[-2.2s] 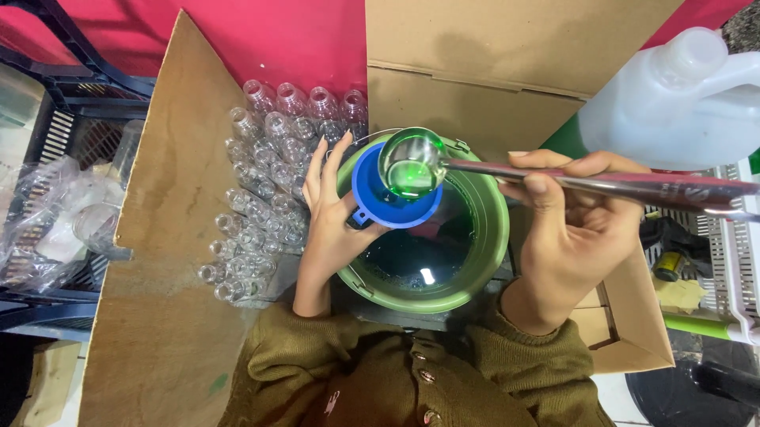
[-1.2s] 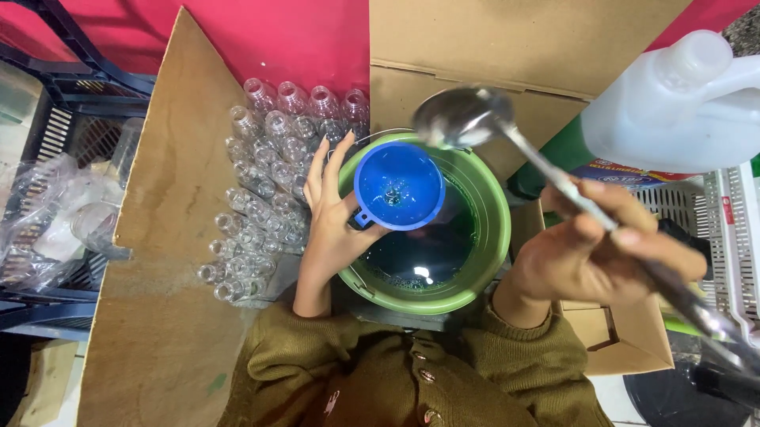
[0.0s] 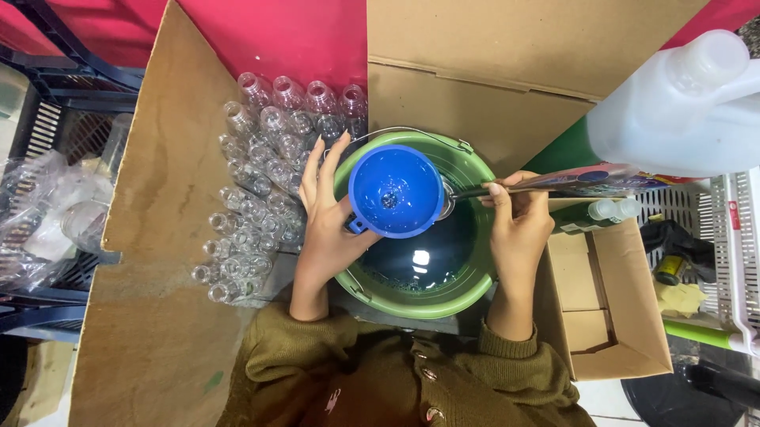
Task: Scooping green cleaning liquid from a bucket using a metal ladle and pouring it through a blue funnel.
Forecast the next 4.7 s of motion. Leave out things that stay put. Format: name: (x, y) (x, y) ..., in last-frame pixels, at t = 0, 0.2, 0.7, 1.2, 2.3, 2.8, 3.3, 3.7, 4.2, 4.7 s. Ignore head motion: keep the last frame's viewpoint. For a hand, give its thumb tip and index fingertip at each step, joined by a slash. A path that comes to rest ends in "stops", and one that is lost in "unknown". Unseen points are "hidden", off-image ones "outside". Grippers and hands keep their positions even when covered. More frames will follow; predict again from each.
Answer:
metal ladle: (522, 186) (522, 187) (520, 187) (512, 188) (577, 177) (533, 198) (513, 245) (489, 245) (514, 230) (566, 225)
right hand: (497, 183)/(509, 183) (497, 183)/(508, 183) (495, 184)/(506, 185) (493, 185)/(505, 182) (618, 166)/(646, 180) (562, 194)/(602, 215) (520, 277)/(562, 283) (470, 253)/(488, 259) (492, 231)/(523, 222) (589, 238)/(608, 236)

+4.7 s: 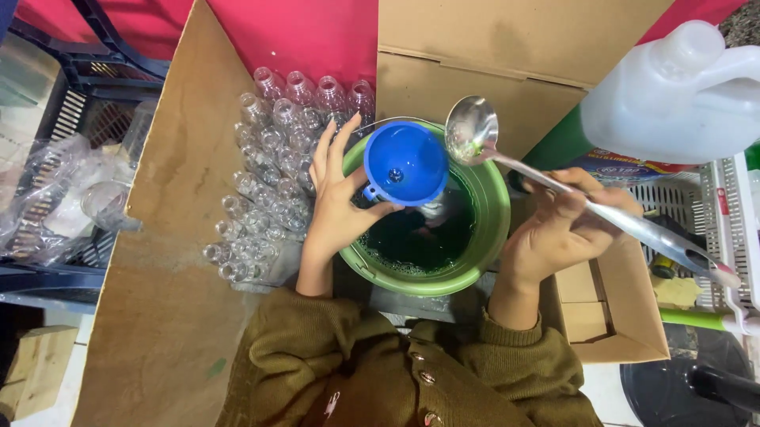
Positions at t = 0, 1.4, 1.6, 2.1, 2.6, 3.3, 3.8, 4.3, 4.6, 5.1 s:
metal ladle: (558, 187) (517, 181) (517, 179) (506, 177) (507, 176) (504, 181) (506, 179) (519, 186) stops
blue plastic funnel: (405, 165) (398, 164) (393, 161) (390, 160) (393, 160) (392, 158) (394, 154) (390, 153) (393, 158) (392, 159)
left hand: (408, 202)/(394, 171) (405, 192)/(388, 150) (404, 185)/(385, 148) (398, 182)/(383, 150) (399, 181)/(384, 148) (400, 186)/(384, 150) (405, 191)/(384, 150) stops
right hand: (579, 195)/(597, 197) (493, 172)/(503, 176) (492, 172)/(501, 175) (483, 170)/(491, 173) (481, 170)/(489, 173) (482, 175)/(489, 177) (486, 173)/(495, 177) (500, 173)/(511, 180) (494, 174)/(505, 182) (492, 176)/(502, 181)

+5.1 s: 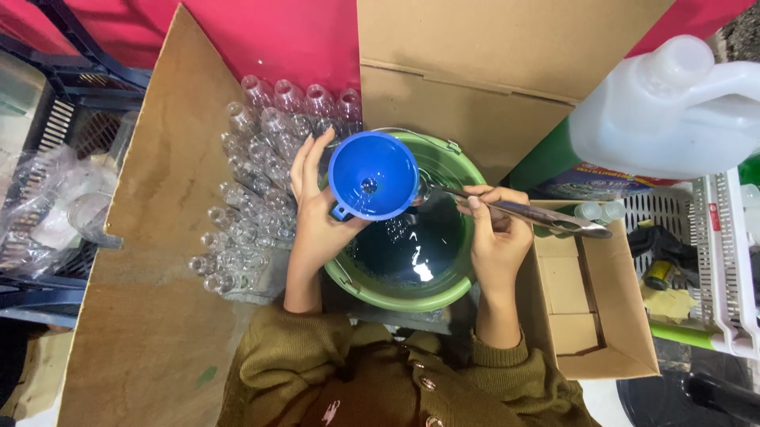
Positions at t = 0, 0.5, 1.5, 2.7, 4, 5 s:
metal ladle: (499, 205) (496, 198) (487, 197) (549, 176) (508, 232) (500, 201)
blue plastic funnel: (373, 177) (374, 175) (376, 181) (380, 186) (381, 191) (371, 162)
right hand: (474, 194)/(484, 200) (469, 192)/(479, 193) (463, 195)/(472, 193) (550, 161)/(578, 169) (520, 255)/(551, 269) (490, 194)/(503, 196)

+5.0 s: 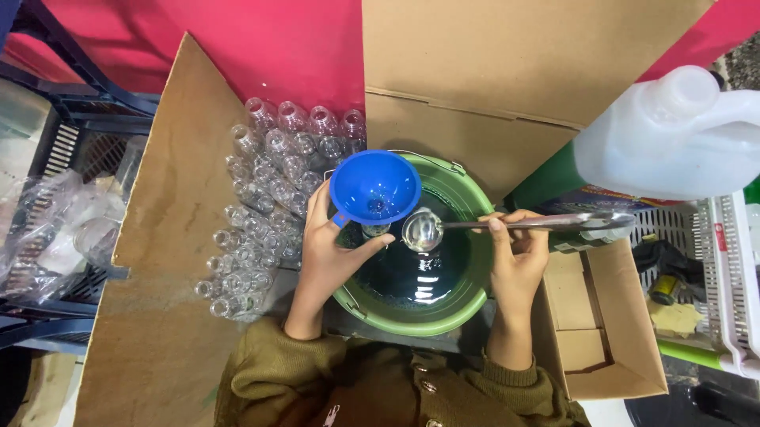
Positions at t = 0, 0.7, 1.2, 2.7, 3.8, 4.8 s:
metal ladle: (505, 224) (538, 212) (522, 225) (518, 222) (574, 205) (550, 226)
blue plastic funnel: (375, 189) (401, 204) (407, 206) (409, 207) (411, 204) (430, 227)
left hand: (391, 239)/(366, 194) (416, 251)/(389, 208) (423, 252)/(400, 208) (411, 229)/(404, 197) (416, 234)/(405, 204) (420, 242)/(413, 223)
right hand: (494, 218)/(508, 219) (535, 205)/(551, 206) (496, 210)/(516, 220) (491, 211)/(504, 216) (562, 189)/(588, 200) (550, 217)/(586, 231)

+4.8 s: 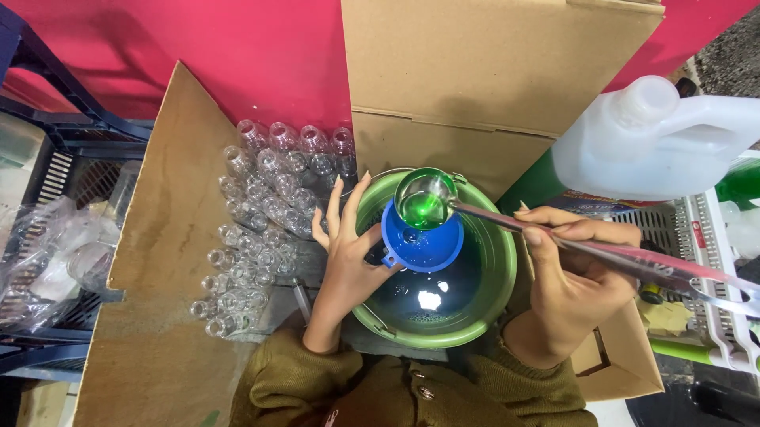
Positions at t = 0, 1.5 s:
metal ladle: (534, 231) (530, 273)
right hand: (533, 223)/(568, 234) (495, 264)/(512, 276)

